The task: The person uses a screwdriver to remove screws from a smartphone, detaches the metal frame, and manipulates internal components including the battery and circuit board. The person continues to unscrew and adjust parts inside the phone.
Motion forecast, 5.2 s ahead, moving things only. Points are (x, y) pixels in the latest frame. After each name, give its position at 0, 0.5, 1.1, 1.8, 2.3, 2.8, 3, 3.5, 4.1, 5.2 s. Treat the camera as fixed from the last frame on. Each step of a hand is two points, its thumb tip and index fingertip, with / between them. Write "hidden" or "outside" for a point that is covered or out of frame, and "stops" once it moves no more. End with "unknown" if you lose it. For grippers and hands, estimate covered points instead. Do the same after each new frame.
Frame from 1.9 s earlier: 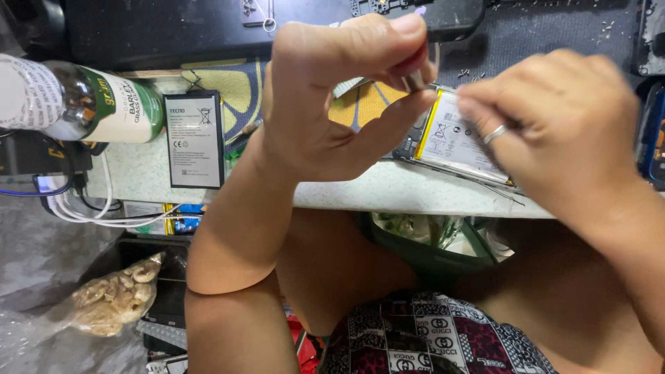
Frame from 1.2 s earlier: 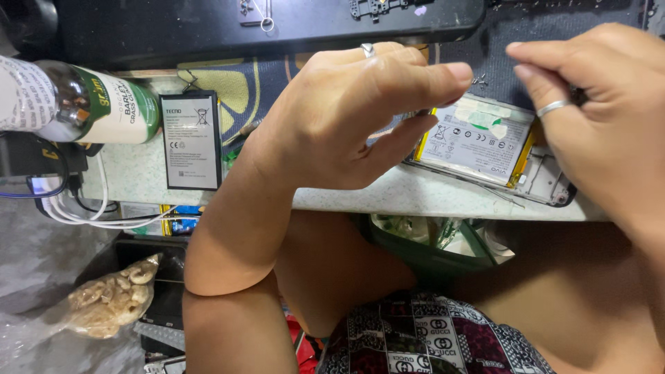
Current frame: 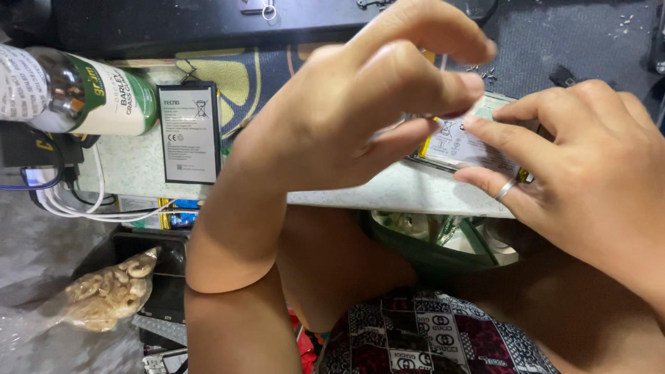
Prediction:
red-capped precision screwdriver: (455, 110) (452, 104) (462, 98) (438, 97) (429, 83) (433, 86) (429, 82) (419, 70) (431, 85) (443, 88)
left hand: (414, 123)/(440, 84) (416, 120)/(439, 81) (423, 114)/(459, 69) (432, 113)/(458, 66) (442, 122)/(435, 54) (446, 103)/(437, 56) (442, 96)/(427, 49) (445, 100)/(435, 40) (449, 104)/(436, 48) (446, 126)/(448, 82)
right hand: (467, 171)/(477, 125) (451, 181)/(442, 137) (456, 175)/(443, 136) (444, 174)/(436, 132) (441, 165)/(451, 128) (431, 140)/(444, 122) (432, 137)/(443, 122) (473, 106)/(479, 102) (529, 60)/(531, 55) (448, 175)/(449, 130)

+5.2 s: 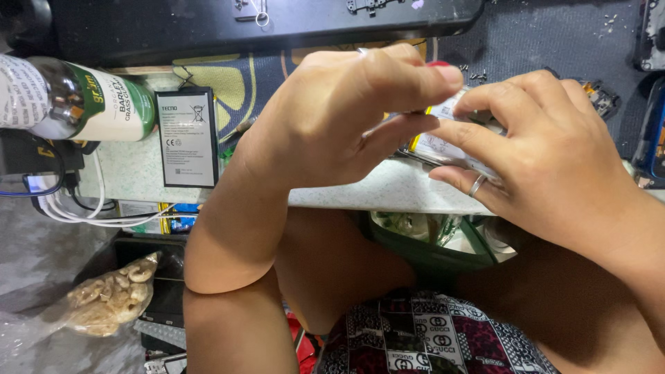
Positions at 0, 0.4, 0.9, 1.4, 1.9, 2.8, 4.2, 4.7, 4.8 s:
red-capped precision screwdriver: (432, 87) (441, 97) (438, 90) (420, 136) (441, 112) (421, 115) (366, 133) (379, 124) (381, 122)
opened smartphone with yellow-edged battery: (475, 140) (484, 139) (501, 140) (496, 141) (502, 151) (483, 129) (461, 145) stops
left hand: (437, 125)/(436, 81) (436, 130)/(439, 105) (444, 126)/(449, 74) (422, 143)/(430, 119) (444, 116)/(442, 95) (422, 125)/(422, 102) (405, 136)/(366, 110) (401, 128)/(366, 121) (402, 126)/(367, 118)
right hand: (441, 173)/(440, 128) (444, 174)/(443, 131) (446, 175)/(443, 128) (443, 170)/(444, 131) (450, 181)/(446, 138) (461, 201)/(442, 135) (452, 113)/(461, 108) (495, 95)/(488, 79) (492, 96)/(482, 80)

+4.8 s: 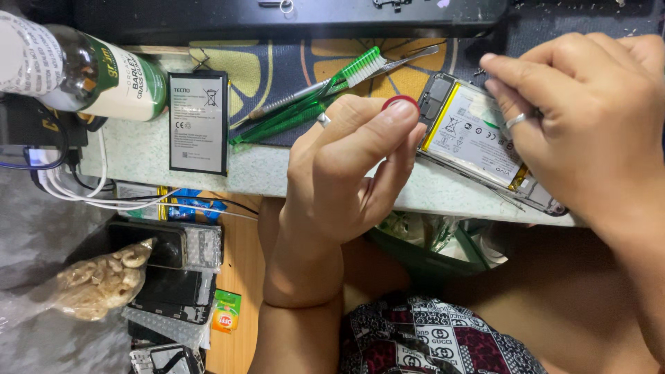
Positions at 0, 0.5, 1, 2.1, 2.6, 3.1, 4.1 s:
red-capped precision screwdriver: (404, 112) (443, 129) (431, 130) (443, 132) (444, 110) (417, 124) (443, 123)
opened smartphone with yellow-edged battery: (482, 141) (535, 132) (556, 126) (567, 129) (532, 133) (516, 128) (503, 139)
left hand: (422, 120)/(394, 105) (441, 121)/(453, 108) (462, 142)/(445, 113) (443, 138)/(446, 119) (431, 128)/(431, 110) (429, 139)/(422, 113) (441, 140)/(442, 117)
right hand: (509, 99)/(500, 83) (438, 164)/(441, 130) (444, 164)/(432, 128) (440, 168)/(432, 129) (437, 164)/(432, 131) (431, 154)/(430, 131) (515, 96)/(507, 80)

